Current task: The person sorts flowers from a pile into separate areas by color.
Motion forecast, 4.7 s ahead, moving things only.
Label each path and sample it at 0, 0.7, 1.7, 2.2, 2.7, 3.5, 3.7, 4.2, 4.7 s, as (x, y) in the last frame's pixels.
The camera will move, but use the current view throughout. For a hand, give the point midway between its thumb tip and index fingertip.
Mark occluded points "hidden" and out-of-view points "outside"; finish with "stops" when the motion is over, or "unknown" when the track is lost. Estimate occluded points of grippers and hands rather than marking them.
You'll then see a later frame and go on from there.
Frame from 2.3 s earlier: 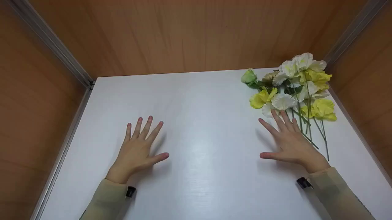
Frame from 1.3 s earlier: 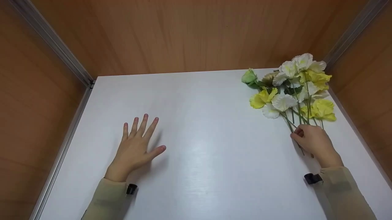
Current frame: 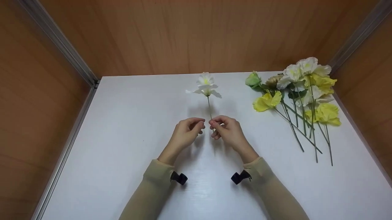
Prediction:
white flower with thin stem: (208, 97) (188, 96) (102, 99) (103, 104) (103, 104) (100, 100) stops
beige dahlia with one leaf: (277, 87) (277, 87) (277, 87) (277, 87) (279, 87) (286, 81) (266, 78) (218, 93) (207, 97)
left hand: (201, 122) (191, 119) (96, 117) (94, 122) (99, 114) (160, 112) (176, 114) (200, 126) (206, 130)
right hand: (207, 123) (199, 134) (286, 123) (289, 129) (292, 130) (286, 117) (263, 114) (216, 129) (204, 139)

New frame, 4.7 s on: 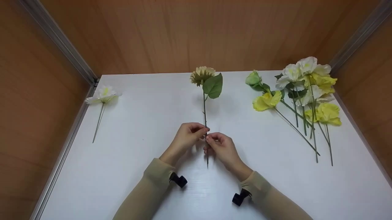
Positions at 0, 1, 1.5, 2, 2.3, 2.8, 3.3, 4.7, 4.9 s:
beige dahlia with one leaf: (204, 98) (153, 91) (144, 98) stops
yellow flower: (271, 106) (271, 106) (271, 106) (271, 106) (272, 106) (276, 97) (276, 92) (201, 99) (194, 97)
left hand: (205, 131) (149, 115) (136, 122) (135, 122) (134, 123) (135, 122) (135, 121) (202, 127) (197, 123)
right hand: (203, 139) (264, 112) (290, 122) (289, 129) (290, 131) (286, 125) (275, 116) (201, 141) (199, 143)

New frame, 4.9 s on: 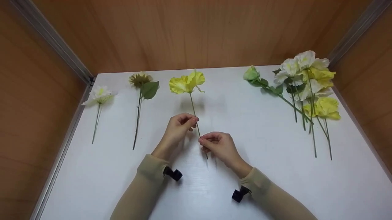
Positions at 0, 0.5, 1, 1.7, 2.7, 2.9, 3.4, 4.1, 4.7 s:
yellow flower: (190, 94) (197, 91) (195, 88) (183, 94) stops
beige dahlia with several leaves: hidden hidden hidden hidden hidden hidden hidden (282, 83) (250, 79)
left hand: (195, 120) (198, 121) (196, 117) (178, 114) (176, 117) (176, 116) (176, 117) (176, 116) (187, 112)
right hand: (196, 141) (197, 141) (199, 141) (286, 111) (297, 111) (297, 112) (296, 111) (286, 109) (249, 110)

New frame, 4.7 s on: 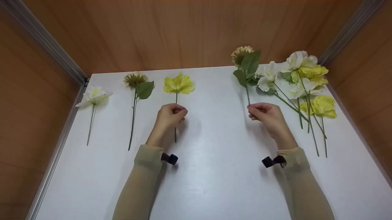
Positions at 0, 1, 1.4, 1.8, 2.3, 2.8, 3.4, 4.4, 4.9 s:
beige dahlia with several leaves: (246, 78) (205, 91) (205, 92) (177, 84) (131, 90) (133, 97) (146, 103) stops
white flower with drooping petal: (271, 81) (271, 81) (271, 81) (271, 81) (271, 81) (271, 81) (269, 80) (273, 74) (274, 58)
left hand: (184, 112) (205, 119) (204, 119) (175, 109) (131, 112) (129, 120) (136, 126) (136, 125) (142, 116)
right hand: (246, 109) (202, 134) (202, 135) (212, 129) (277, 104) (297, 108) (293, 110) (292, 107) (274, 102)

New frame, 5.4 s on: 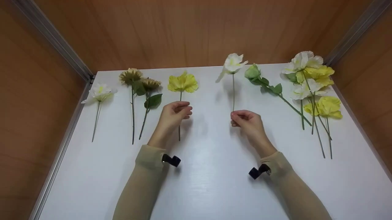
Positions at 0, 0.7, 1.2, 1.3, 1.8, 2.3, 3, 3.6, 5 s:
white flower with drooping petal: (233, 75) (208, 89) (212, 90) (209, 90) (145, 69) (96, 84) (93, 101) stops
green rose with leaves: (271, 88) (271, 88) (271, 88) (271, 88) (271, 88) (271, 88) (272, 89) (276, 91) (245, 86)
left hand: (187, 107) (209, 117) (210, 118) (208, 117) (150, 100) (96, 110) (98, 125) (95, 122) (193, 109)
right hand: (229, 115) (205, 134) (204, 135) (205, 135) (260, 107) (293, 111) (302, 115) (306, 116) (245, 118)

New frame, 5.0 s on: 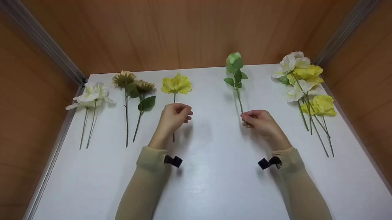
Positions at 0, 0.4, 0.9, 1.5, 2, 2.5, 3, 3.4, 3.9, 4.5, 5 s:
green rose with leaves: (236, 84) (214, 87) (207, 88) (208, 88) (206, 94) (219, 94) (220, 96) stops
left hand: (187, 109) (200, 110) (208, 115) (209, 117) (206, 118) (218, 114) (216, 116) (214, 117) (214, 119) (214, 116) (208, 116)
right hand: (239, 117) (214, 127) (207, 133) (206, 135) (236, 117) (303, 113) (314, 108) (311, 109) (312, 106) (307, 108) (306, 106)

